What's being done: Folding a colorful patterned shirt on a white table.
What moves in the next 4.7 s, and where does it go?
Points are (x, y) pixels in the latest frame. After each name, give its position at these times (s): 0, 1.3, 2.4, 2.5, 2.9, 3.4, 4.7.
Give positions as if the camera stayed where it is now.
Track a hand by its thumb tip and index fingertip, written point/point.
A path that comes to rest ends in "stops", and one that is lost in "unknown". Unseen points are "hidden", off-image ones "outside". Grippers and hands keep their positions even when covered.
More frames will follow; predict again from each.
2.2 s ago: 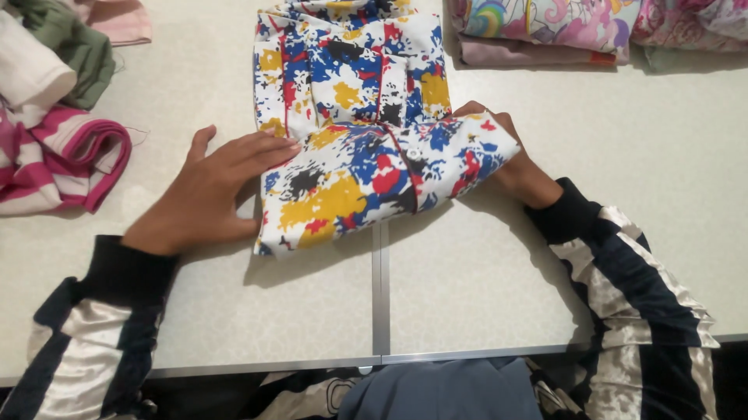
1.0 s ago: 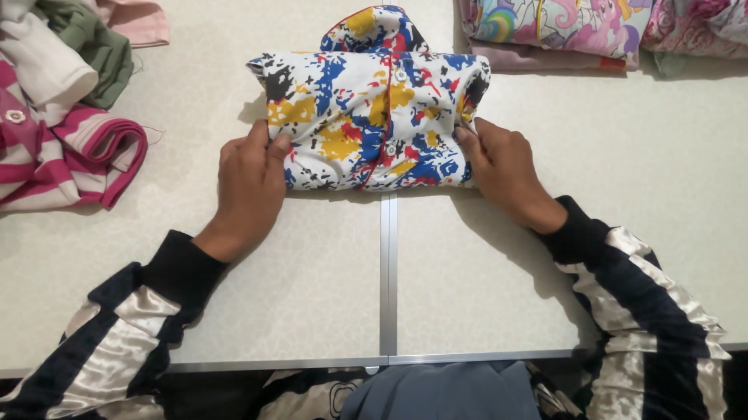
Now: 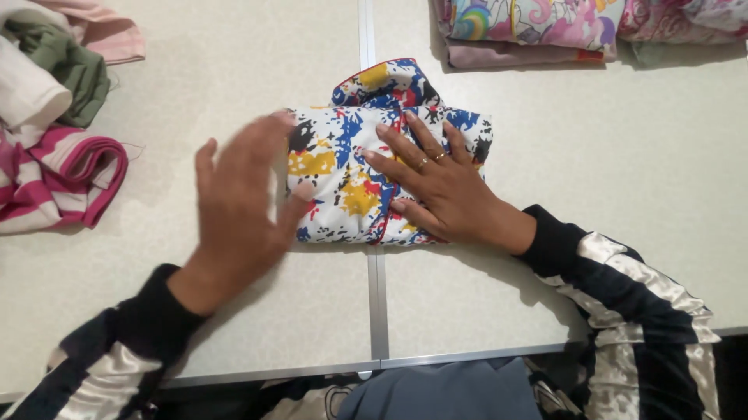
colorful paint-splatter patterned shirt: (386, 169) (397, 163) (396, 164) (398, 164) (400, 166) (396, 161) (659, 101)
left hand: (304, 175)/(284, 119) (407, 184)/(422, 129) (409, 187)/(423, 131) (409, 185)/(422, 127) (388, 166)/(393, 110) (325, 121)/(333, 81) (324, 123)/(327, 74)
right hand: (397, 197)/(372, 152) (405, 196)/(387, 141) (409, 197)/(391, 142) (415, 194)/(404, 131) (432, 181)/(419, 125) (468, 161)/(468, 104) (595, 145)/(628, 109)

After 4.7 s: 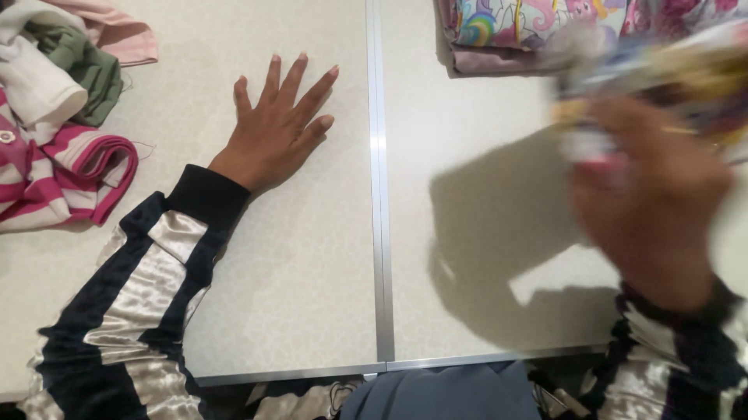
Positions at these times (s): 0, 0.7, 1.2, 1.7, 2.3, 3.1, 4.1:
colorful paint-splatter patterned shirt: (654, 87) (494, 165) (422, 156) (409, 145) (418, 148) (414, 141) (412, 138)
left hand: (329, 121)/(332, 75) (330, 121)/(333, 73) (319, 90)/(326, 53) (392, 160)/(388, 98) (444, 81)/(425, 75) (452, 61)/(450, 36) (436, 177)/(440, 114)
right hand: (593, 134)/(624, 96) (431, 213)/(422, 155) (361, 205)/(350, 147) (419, 175)/(406, 126) (452, 146)/(473, 96) (463, 130)/(464, 97) (438, 168)/(438, 101)

